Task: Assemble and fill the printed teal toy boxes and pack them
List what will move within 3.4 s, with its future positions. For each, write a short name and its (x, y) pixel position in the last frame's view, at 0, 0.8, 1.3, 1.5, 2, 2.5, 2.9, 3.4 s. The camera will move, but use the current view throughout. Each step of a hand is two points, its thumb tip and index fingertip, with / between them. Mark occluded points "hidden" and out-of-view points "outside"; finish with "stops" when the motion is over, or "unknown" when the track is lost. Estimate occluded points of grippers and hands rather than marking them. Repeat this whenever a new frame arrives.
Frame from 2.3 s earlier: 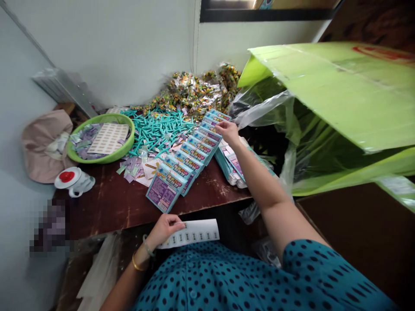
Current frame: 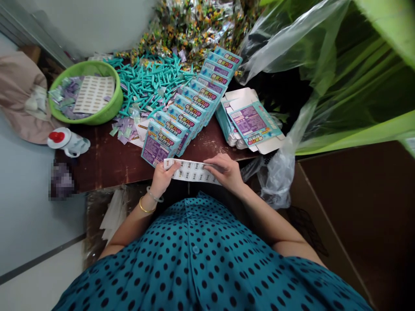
white sticker sheet: (191, 171) (187, 173) (194, 181) (191, 183) (188, 181) (189, 180) (186, 171) (190, 180)
left hand: (181, 163)/(180, 164) (177, 164)/(178, 166) (173, 167)/(174, 170) (169, 170)/(170, 173) (167, 170)/(166, 172) (165, 169)/(165, 172) (175, 165)/(176, 170) (172, 166)/(178, 173)
right hand: (205, 166)/(202, 163) (196, 168)/(184, 162) (221, 97)/(234, 70) (223, 69)/(236, 45) (227, 53)/(231, 49) (225, 48)/(237, 33) (188, 169)/(185, 166) (188, 190)/(182, 180)

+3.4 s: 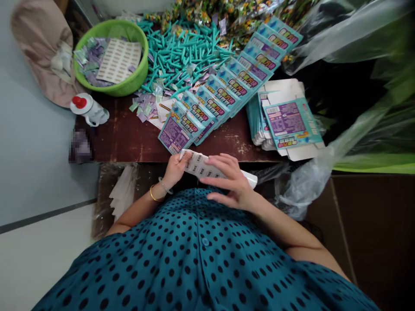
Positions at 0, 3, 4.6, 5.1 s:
white sticker sheet: (211, 170) (106, 106) stops
row of teal toy boxes: (227, 88) (201, 118) (210, 122) (211, 120)
teal toy box: (239, 75) (216, 109) (224, 115) (220, 114)
right hand: (206, 180)/(201, 168) (279, 79)/(260, 91) (226, 136)/(232, 114) (208, 138)/(211, 123)

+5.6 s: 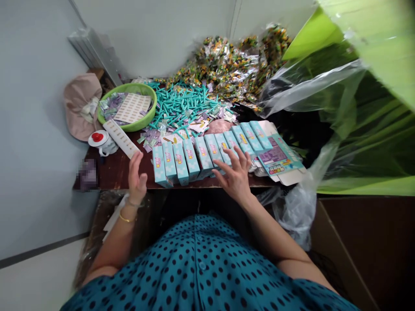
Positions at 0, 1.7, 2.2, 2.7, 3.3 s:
teal toy box: (215, 151) (205, 147) (212, 146) stops
right hand: (213, 169)/(212, 161) (259, 135)/(243, 134) unknown

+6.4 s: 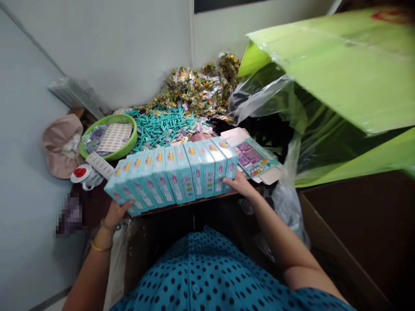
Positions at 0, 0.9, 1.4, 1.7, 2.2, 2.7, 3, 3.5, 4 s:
row of teal toy boxes: (173, 173) (185, 188) (188, 188) (190, 189) (181, 164) (175, 169) (174, 170) (176, 169) (176, 161)
teal toy box: (174, 172) (185, 188) (186, 188) (187, 189) (180, 163) (174, 170) (172, 171) (175, 169) (182, 151)
left hand: (135, 198)/(132, 188) (148, 200)/(149, 204) (144, 195)/(153, 198) (146, 196)/(154, 197) (144, 203)/(139, 196) (112, 211)/(122, 189) (134, 197)/(127, 182) (124, 201)/(124, 182) unknown
right hand: (221, 177)/(218, 165) (218, 172)/(220, 171) (220, 171)/(219, 171) (220, 171)/(219, 171) (220, 168)/(221, 159) (224, 155)/(222, 144) (201, 165)/(200, 146) (207, 154)/(209, 140) (203, 130)/(204, 123)

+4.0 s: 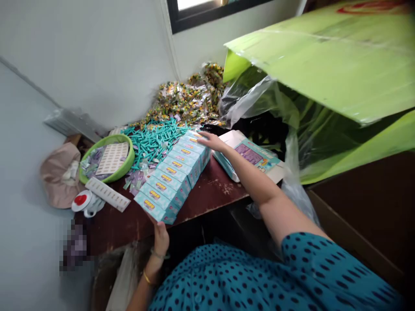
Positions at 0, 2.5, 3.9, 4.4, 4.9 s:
row of teal toy boxes: (175, 175) (178, 194) (189, 195) (170, 182) (171, 178)
teal toy box: (180, 164) (171, 197) (182, 196) (170, 180) (178, 174)
right hand: (198, 141)/(198, 133) (217, 175)/(214, 164) (219, 178)/(219, 162) (222, 162)/(211, 148) unknown

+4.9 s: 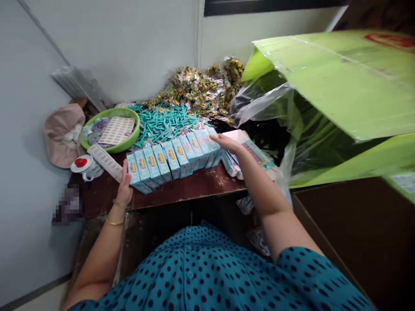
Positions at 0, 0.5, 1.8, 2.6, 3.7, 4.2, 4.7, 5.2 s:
row of teal toy boxes: (174, 158) (178, 155) (189, 146) (195, 147) (206, 146) (195, 150) (198, 148) (198, 148)
teal toy box: (182, 155) (185, 149) (190, 144) (184, 151) (191, 151) (209, 137) (198, 139) (196, 149)
left hand: (128, 171)/(125, 160) (154, 178)/(133, 166) (168, 172)/(167, 157) (173, 173)/(178, 158) (181, 172)/(187, 157) (183, 163)/(185, 155) (181, 161)/(184, 148) (186, 157)/(189, 150)

